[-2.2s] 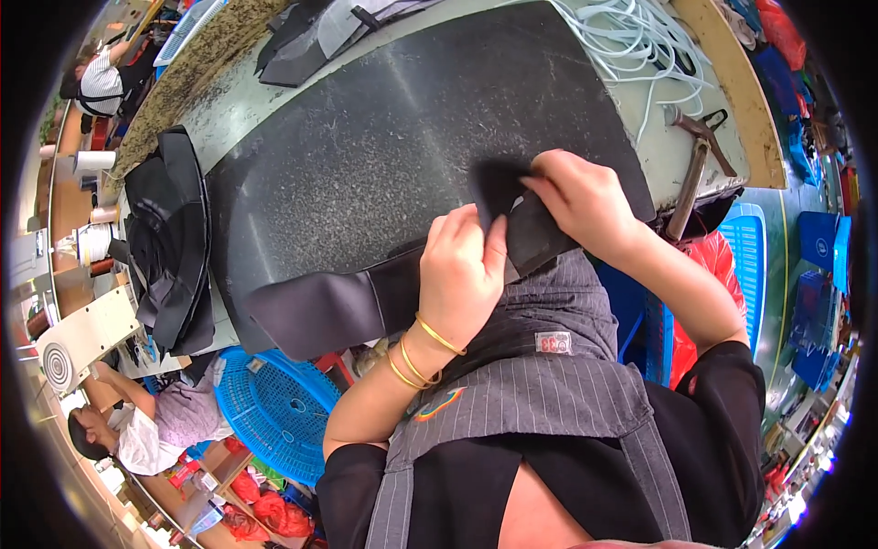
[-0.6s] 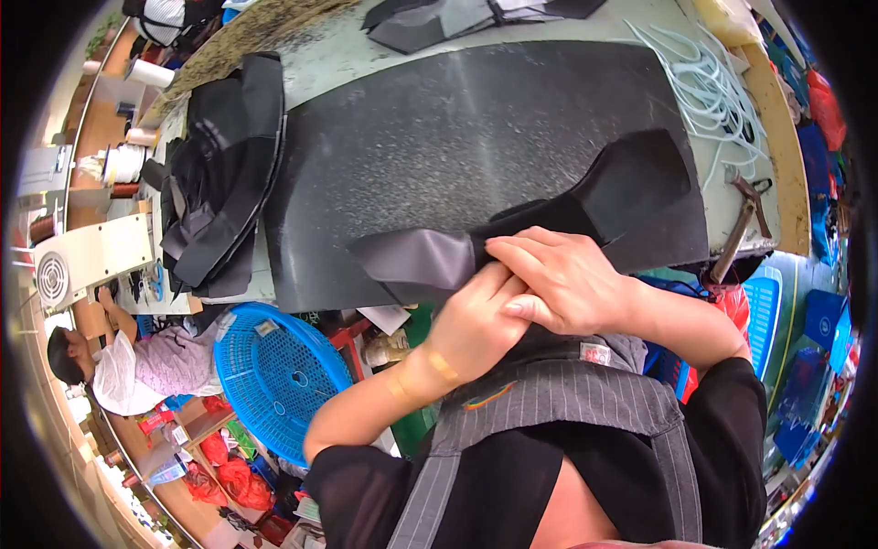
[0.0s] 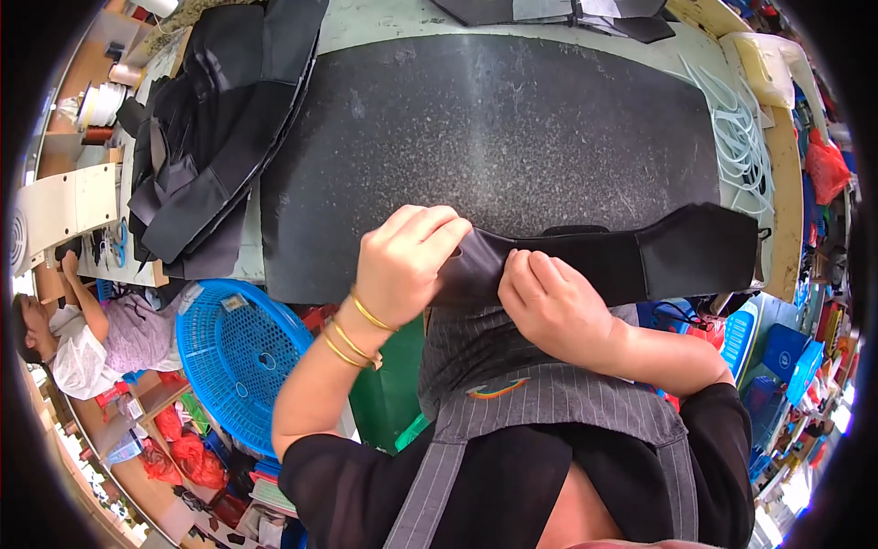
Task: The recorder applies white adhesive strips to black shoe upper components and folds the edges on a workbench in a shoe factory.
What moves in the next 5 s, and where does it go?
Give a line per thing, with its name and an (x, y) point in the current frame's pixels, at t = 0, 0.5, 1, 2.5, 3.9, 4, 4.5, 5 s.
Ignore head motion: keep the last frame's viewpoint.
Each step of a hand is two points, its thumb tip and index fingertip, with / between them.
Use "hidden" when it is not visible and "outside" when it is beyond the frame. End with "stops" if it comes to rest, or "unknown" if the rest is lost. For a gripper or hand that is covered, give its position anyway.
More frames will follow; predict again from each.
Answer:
black shoe upper: (579, 261) (579, 264) (578, 269) (570, 269) (397, 42) (217, 77) (214, 113) (214, 113)
left hand: (437, 250)/(457, 223) (435, 246)/(450, 221) (437, 240)/(452, 220) (423, 244)/(450, 218) (355, 179)/(369, 143) (253, 166)/(248, 133) (545, 37)/outside (521, 41)/outside
right hand: (521, 299)/(507, 261) (494, 296)/(471, 236) (491, 284)/(478, 219) (489, 291)/(464, 227) (627, 180)/(635, 153) (691, 109)/(695, 100) (716, 116)/(716, 106) (761, 113)/(760, 105)

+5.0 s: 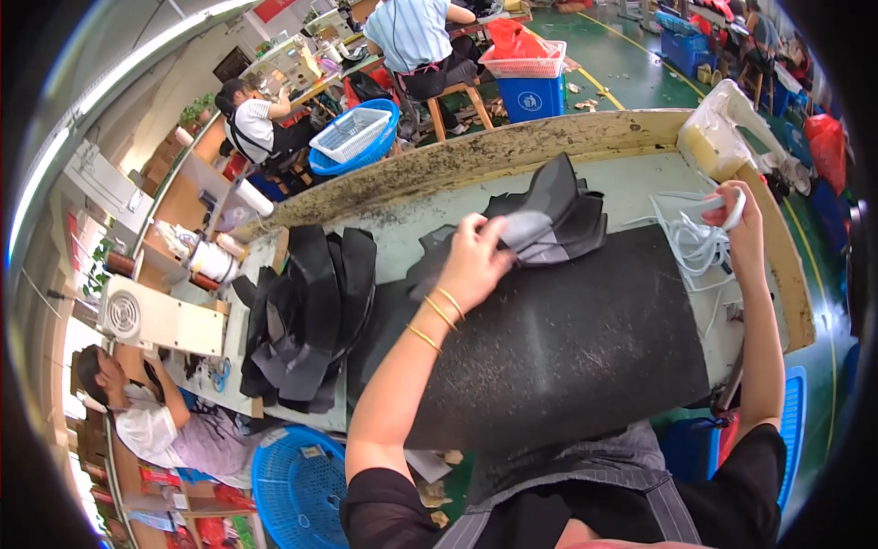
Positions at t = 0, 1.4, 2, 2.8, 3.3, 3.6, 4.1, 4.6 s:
black shoe upper: (514, 231) (538, 391) (523, 396) (529, 390) (531, 384) (535, 395) (540, 405) (539, 406)
stack of black shoe uppers with white patches: (528, 231) (504, 247) stops
white adhesive strip: (734, 209) (531, 423) (536, 396) (533, 397) (534, 391) (539, 389) hidden hidden
left hand: (502, 258)/(497, 221) (508, 463)/(487, 437) (548, 454)/(515, 414) (584, 449)/(573, 395) (561, 430)/(571, 397) (520, 385)/(534, 345) (514, 413)/(521, 396) (526, 437)/(533, 419)
right hand: (708, 205)/(705, 198) (504, 421)/(506, 416) (555, 391)/(553, 383) (600, 373)/(607, 365) (603, 356)/(620, 326) (567, 386)/(564, 367) (571, 419)/(556, 393) (567, 431)/(556, 415)

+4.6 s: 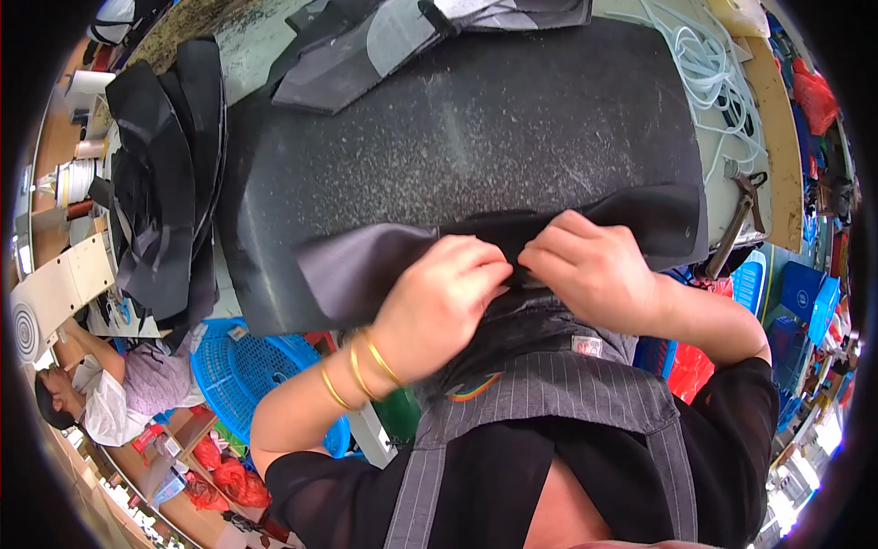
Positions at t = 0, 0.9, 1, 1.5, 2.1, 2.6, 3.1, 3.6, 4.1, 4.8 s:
black shoe upper: (508, 247) (545, 256) (546, 254) (556, 268) (558, 264) (551, 263) (542, 249) (491, 276) (516, 273) (504, 269)
left hand: (492, 295)/(499, 267) (568, 273)/(579, 231) (592, 261)/(587, 230) (582, 206)/(563, 213) (584, 267)/(604, 227) (588, 281)/(604, 234) (434, 306)/(448, 256) (378, 260)/(383, 228) stops
right hand: (547, 282)/(532, 259) (644, 217)/(635, 186) (633, 219)/(632, 196) (611, 245)/(627, 223) (629, 188)/(640, 173) (610, 260)/(615, 215) (492, 337)/(489, 256) (477, 287)/(441, 256) (442, 288)/(406, 235) (441, 302)/(397, 239)

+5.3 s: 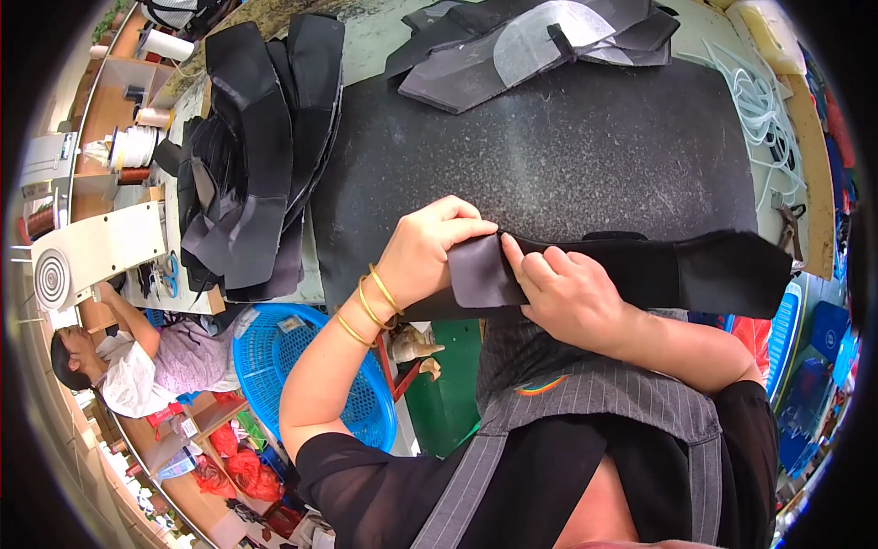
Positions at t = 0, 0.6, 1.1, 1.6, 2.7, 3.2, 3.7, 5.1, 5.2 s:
black shoe upper: (610, 270) (614, 267) (537, 178) (260, 101) (256, 132) stops
black shoe upper: (545, 41) (545, 41) (545, 41) (545, 41) (589, 226) (595, 235) (585, 243) (577, 236) (577, 236)
white adhesive strip: hidden hidden hidden hidden (658, 260) (574, 292) (592, 261) (586, 247) (583, 244)
left hand: (470, 254)/(493, 225) (511, 314)/(516, 262) (510, 228)/(523, 191) (286, 163)/(263, 136) (622, 316)/(616, 280) (546, 333)/(527, 297) (578, 355)/(543, 283) (648, 310)/(637, 236) (627, 294)/(629, 232)
right hand: (525, 305)/(506, 241) (569, 304)/(554, 271) (613, 267)/(608, 237) (745, 96)/(744, 90) (640, 260)/(621, 245) (542, 285)/(548, 276) (614, 264)/(609, 255) (664, 218)/(680, 212) (668, 212)/(690, 199)

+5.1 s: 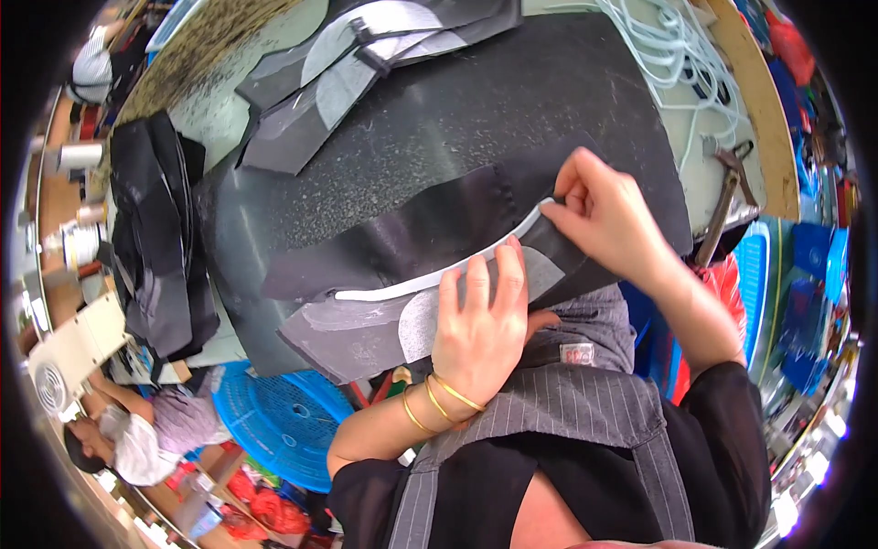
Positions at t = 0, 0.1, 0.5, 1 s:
black shoe upper: (439, 261) (438, 263) (456, 277) (460, 288)
left hand: (547, 315)/(510, 243) (520, 302)/(498, 243) (429, 255)/(424, 191) (431, 306)/(438, 279)
right hand: (546, 212)/(568, 199) (552, 202)/(578, 180) (502, 232)/(485, 196) (521, 287)/(486, 253)

